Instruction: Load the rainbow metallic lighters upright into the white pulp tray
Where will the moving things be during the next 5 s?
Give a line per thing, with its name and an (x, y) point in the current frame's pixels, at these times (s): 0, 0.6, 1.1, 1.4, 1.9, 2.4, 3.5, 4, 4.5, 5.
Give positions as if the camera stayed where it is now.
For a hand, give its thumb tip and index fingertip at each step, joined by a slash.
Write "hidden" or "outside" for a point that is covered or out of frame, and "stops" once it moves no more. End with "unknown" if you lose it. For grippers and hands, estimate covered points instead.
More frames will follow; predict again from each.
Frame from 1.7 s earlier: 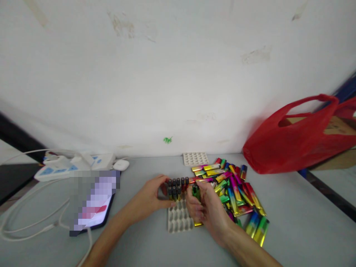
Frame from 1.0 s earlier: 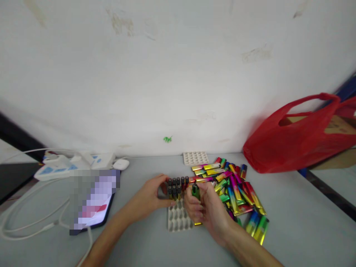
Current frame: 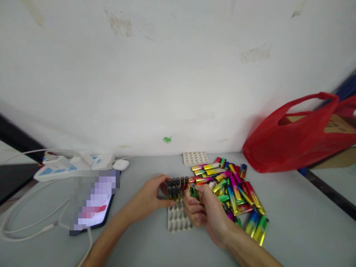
green-topped rainbow lighter: (195, 193) (195, 188) (188, 185) (184, 188) stops
right hand: (193, 188)/(196, 202) (194, 175)/(191, 192) (186, 186)/(184, 189) (182, 191)/(181, 188) (186, 186)/(186, 190) (207, 178)/(202, 174) (205, 184)/(203, 180) (206, 183)/(204, 181) (198, 177)/(198, 179) (201, 175)/(202, 178)

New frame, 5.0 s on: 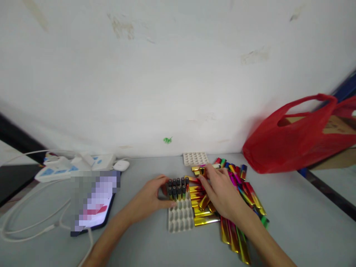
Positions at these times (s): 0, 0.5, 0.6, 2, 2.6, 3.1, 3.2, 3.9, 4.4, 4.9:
purple-topped rainbow lighter: hidden hidden hidden (200, 174) (204, 178) (206, 181) stops
right hand: (201, 175)/(202, 178) (197, 181)/(197, 183) (198, 182)/(196, 181) (198, 174)/(199, 170) (200, 170)/(196, 175) (202, 171)/(203, 188) (202, 173)/(202, 188) (200, 172)/(204, 191) (201, 173)/(204, 191) (202, 172)/(206, 190)

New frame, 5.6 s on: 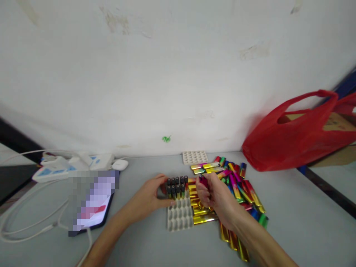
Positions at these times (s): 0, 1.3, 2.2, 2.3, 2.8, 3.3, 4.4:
purple-topped rainbow lighter: (204, 183) (203, 183) (200, 178) (199, 176) (190, 188) (190, 187) (187, 189)
right hand: (199, 175)/(206, 189) (198, 176)/(204, 189) (198, 168)/(192, 171) (197, 170)/(191, 170) (184, 191)/(186, 187) (184, 189)/(188, 186) (197, 185)/(197, 182)

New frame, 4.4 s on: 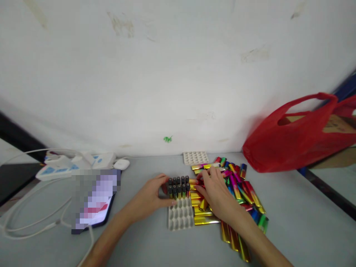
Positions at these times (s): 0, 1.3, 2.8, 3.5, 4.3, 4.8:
left hand: (177, 201)/(172, 191) (177, 200)/(173, 191) (179, 203)/(172, 189) (179, 202)/(173, 189) (180, 213)/(177, 185) (178, 210)/(176, 184)
right hand: (198, 185)/(198, 182) (199, 184)/(201, 184) (202, 167)/(202, 188) (198, 175)/(201, 193) (200, 174)/(203, 191) (200, 174)/(204, 191)

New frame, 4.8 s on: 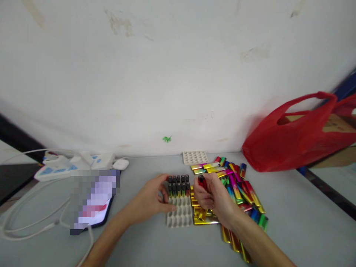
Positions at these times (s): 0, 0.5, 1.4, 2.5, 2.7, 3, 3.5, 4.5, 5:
red-topped rainbow lighter: (202, 182) (202, 184) (198, 188) (198, 188) (199, 187) (198, 185) (184, 192) (177, 195) (172, 192)
left hand: (177, 210)/(175, 184) (178, 205)/(175, 177) (179, 205)/(175, 176) (178, 208)/(175, 172) (178, 208)/(175, 172) (175, 209)/(174, 173) (176, 209)/(176, 174) stops
right hand: (199, 174)/(203, 190) (199, 176)/(203, 192) (194, 181)/(199, 196) (195, 183)/(199, 196) (195, 181)/(200, 196) (194, 173)/(194, 193) (180, 195)/(176, 190) (175, 203)/(172, 192) (177, 202)/(169, 187)

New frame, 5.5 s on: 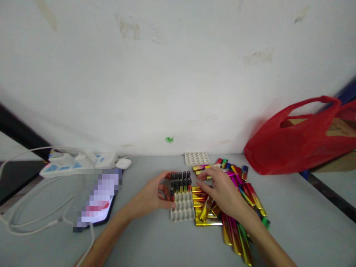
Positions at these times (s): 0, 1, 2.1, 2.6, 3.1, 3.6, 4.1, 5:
red-topped rainbow lighter: hidden (203, 177) (199, 187) (198, 189) (194, 196) (196, 195) stops
right hand: (199, 181)/(199, 182) (199, 179)/(201, 180) (198, 174)/(196, 198) (197, 177)/(200, 199) (191, 183)/(194, 209) (192, 185)/(198, 204) stops

